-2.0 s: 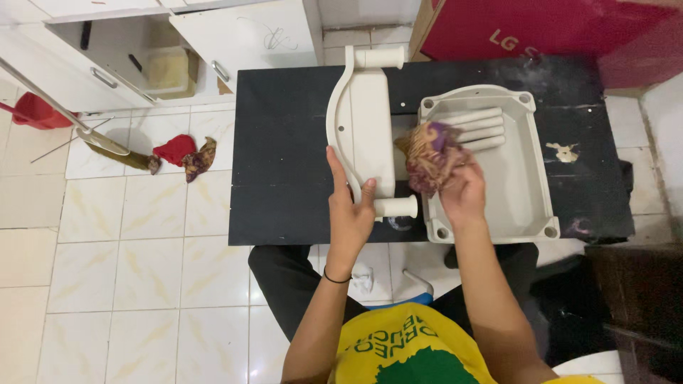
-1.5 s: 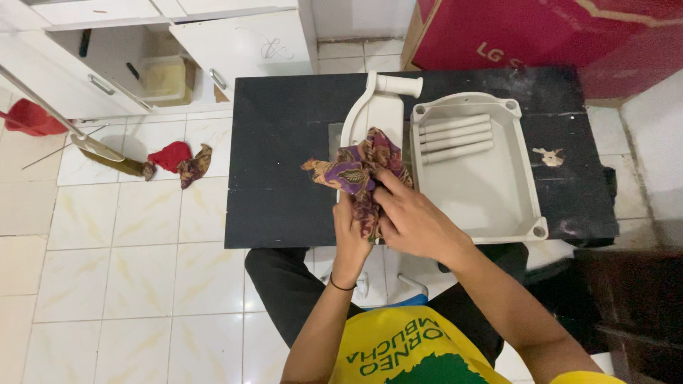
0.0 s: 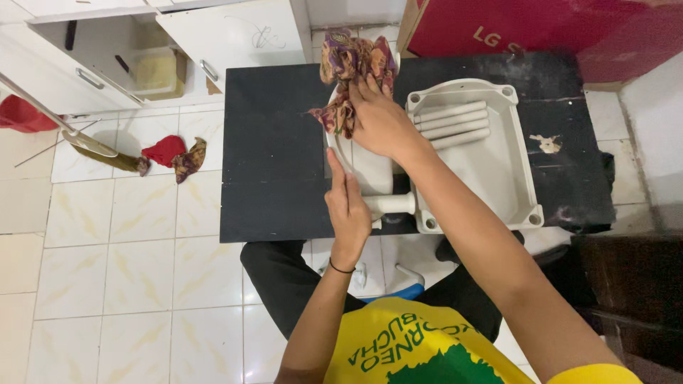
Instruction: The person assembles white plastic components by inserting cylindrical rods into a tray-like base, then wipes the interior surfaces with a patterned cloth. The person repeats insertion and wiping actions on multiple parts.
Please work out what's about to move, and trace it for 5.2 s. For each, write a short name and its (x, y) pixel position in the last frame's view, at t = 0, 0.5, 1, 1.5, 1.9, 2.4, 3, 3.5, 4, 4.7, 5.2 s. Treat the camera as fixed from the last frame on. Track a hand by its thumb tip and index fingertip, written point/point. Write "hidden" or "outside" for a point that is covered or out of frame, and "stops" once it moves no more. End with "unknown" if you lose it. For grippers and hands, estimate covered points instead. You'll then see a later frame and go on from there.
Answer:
empty white plastic tray: (365, 139) (369, 140) (370, 143) (362, 140) (374, 180) (360, 174) (374, 173) (368, 175) (358, 172) (366, 169) (356, 191)
purple and tan patterned cloth: (354, 77) (364, 160) (365, 83) (413, 133) (430, 137) (393, 198) (386, 160) (378, 128) (370, 180) (374, 123) (362, 175)
left hand: (351, 178)/(332, 149) (359, 190)/(339, 157) (356, 178)/(336, 147) (339, 149)/(322, 127) (359, 169)/(379, 177) (336, 163)/(351, 178) (359, 160)/(375, 170) (353, 150)/(364, 154) (339, 149)/(351, 164) (354, 171)/(361, 192) (340, 175)/(355, 190)
right hand: (363, 121)/(356, 81) (392, 217)/(377, 184) (382, 117)/(365, 95) (388, 228)/(389, 183) (382, 182)/(400, 150) (366, 228)/(370, 217) (374, 177)/(401, 138) (367, 139)/(408, 104) (359, 195)/(392, 146) (361, 136)/(402, 99) (357, 197)/(367, 155)

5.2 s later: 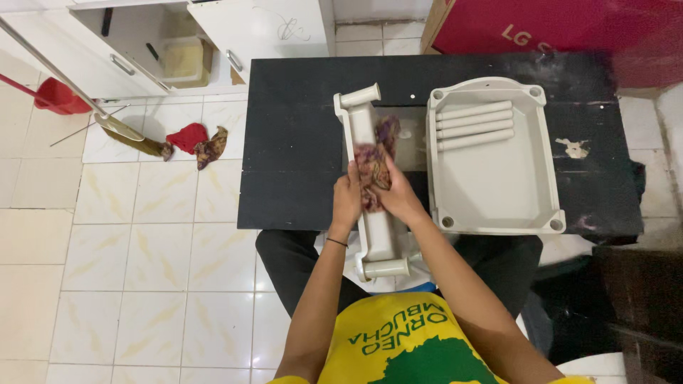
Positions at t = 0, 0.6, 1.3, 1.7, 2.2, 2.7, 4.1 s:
empty white plastic tray: (368, 181) (384, 175) (387, 166) (374, 166) (350, 160) (346, 165) (361, 139)
purple and tan patterned cloth: (375, 165) (394, 186) (394, 147) (395, 218) (383, 197) (367, 193) (436, 213)
left hand: (353, 165)/(367, 181) (372, 159)/(378, 178) (425, 259)/(398, 224) (391, 249)/(382, 224) (319, 227)/(329, 219) (300, 225)/(315, 221) (409, 202)/(404, 195)
right hand: (368, 187)/(381, 145) (384, 199)/(393, 165) (391, 158)/(389, 147) (398, 235)/(396, 192) (387, 219)/(386, 181) (380, 212)/(369, 187) (448, 223)/(447, 215)

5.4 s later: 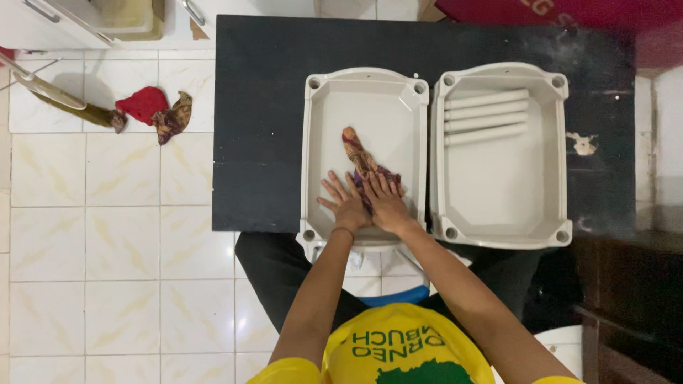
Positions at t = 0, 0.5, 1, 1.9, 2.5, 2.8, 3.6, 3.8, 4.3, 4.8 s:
empty white plastic tray: (365, 160) (365, 173) (365, 166) (365, 166) (360, 160) (359, 161) (367, 154) (365, 150) (343, 151) (343, 149)
purple and tan patterned cloth: (369, 174) (372, 118) (383, 166) (388, 133) (380, 168) (339, 193) (347, 230) (384, 231) (366, 225) (393, 189)
left hand: (376, 220)/(344, 176) (385, 220)/(343, 180) (381, 222)/(344, 180) (389, 220)/(346, 178) (315, 210)/(301, 204) (304, 213)/(296, 202) (279, 224)/(302, 221) (279, 223)/(298, 219) (278, 208)/(279, 216) (300, 201)/(277, 183)
right hand: (377, 215)/(368, 182) (369, 146)/(370, 120) (371, 199)/(380, 174) (378, 161)/(386, 137) (371, 200)/(378, 172) (358, 213)/(342, 201) (353, 267)/(340, 241) (381, 266)/(378, 235) (354, 246)/(351, 233) (389, 224)/(397, 200)

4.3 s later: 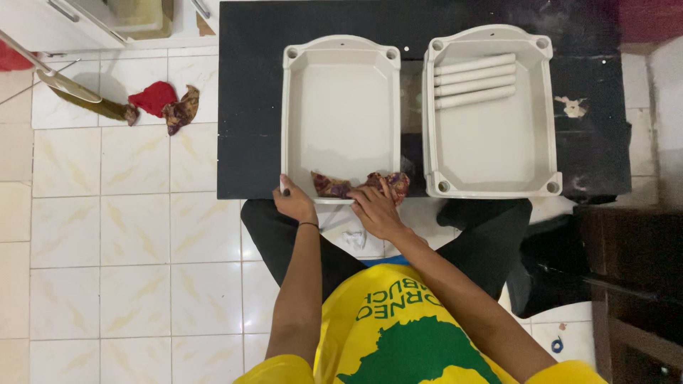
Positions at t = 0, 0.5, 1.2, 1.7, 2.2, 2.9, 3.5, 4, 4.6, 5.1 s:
purple and tan patterned cloth: (365, 187) (390, 154) (391, 83) (408, 152) (393, 163) (383, 142) (381, 122) (376, 84) (375, 139) (370, 91)
left hand: (282, 176)/(283, 186) (303, 170)/(280, 154) (300, 180)/(281, 159) (300, 179)/(282, 157) (299, 178)/(281, 156) (300, 177)/(280, 154) (301, 179)/(279, 157) stops
right hand: (354, 207)/(351, 195) (387, 188)/(394, 165) (389, 127)/(397, 96) (392, 178)/(398, 158) (386, 156)/(400, 142) (398, 144)/(402, 127) (389, 150)/(403, 132) (383, 98)/(396, 76) (385, 165)/(387, 148) (381, 102)/(389, 94)

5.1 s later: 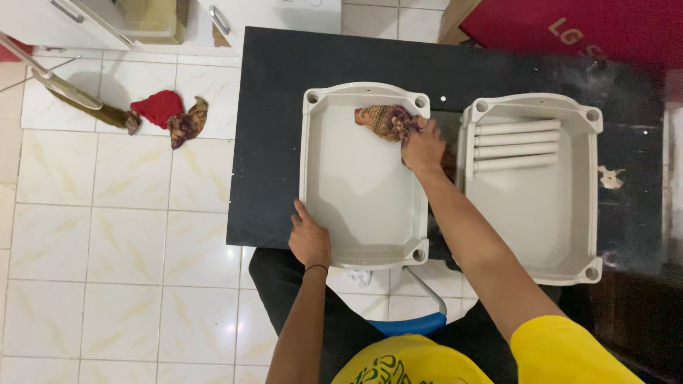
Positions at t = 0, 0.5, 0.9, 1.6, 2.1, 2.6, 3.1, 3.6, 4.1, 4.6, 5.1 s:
empty white plastic tray: (364, 175) (364, 171) (366, 178) (367, 175) (366, 178) (367, 177) (365, 177) (377, 180) (374, 174) (377, 168) (373, 165)
purple and tan patterned cloth: (393, 124) (395, 174) (394, 148) (390, 170) (396, 106) (406, 120) (393, 79) (336, 96) (348, 135) (348, 181) (355, 109)
left hand: (310, 226)/(292, 199) (310, 224)/(292, 196) (311, 225)/(294, 198) (316, 220)/(295, 198) (316, 220)/(295, 198) (316, 219)/(295, 198) (319, 168)/(297, 145) (326, 168)/(307, 133) (320, 153)/(308, 132) (307, 145)/(313, 132) (309, 143)/(309, 131)
right hand: (403, 138)/(413, 129) (403, 208)/(410, 191) (397, 181)/(404, 164) (353, 190)/(351, 177) (406, 114)/(406, 81) (421, 133)/(416, 124) (401, 74)/(410, 64) (341, 119)/(338, 97) (327, 154)/(325, 140) (330, 205)/(329, 185) (337, 123)/(339, 113)

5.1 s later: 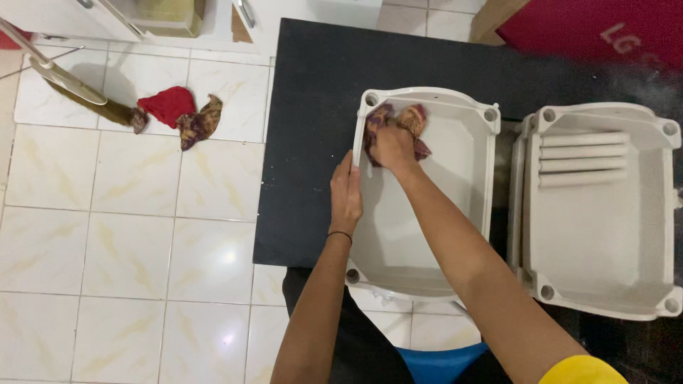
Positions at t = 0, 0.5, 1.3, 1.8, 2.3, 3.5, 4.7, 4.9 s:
empty white plastic tray: (422, 194) (420, 192) (423, 195) (421, 197) (422, 198) (419, 193) (431, 180) (435, 182)
purple and tan patterned cloth: (395, 130) (375, 235) (371, 230) (351, 192) (369, 123) (362, 129) (414, 267) (464, 269)
left hand: (353, 167)/(350, 153) (341, 162)/(352, 152) (345, 238)/(349, 249) (338, 238)/(344, 249) (338, 236)/(344, 250) (334, 236)/(342, 248) (342, 226)/(344, 232) (344, 229)/(347, 236)
right hand: (375, 145)/(377, 134) (370, 251)/(370, 243) (356, 221)/(356, 212) (339, 197)/(346, 174) (362, 129)/(365, 117) (352, 126)/(358, 119) (419, 296)/(415, 284) (465, 297)/(463, 286)

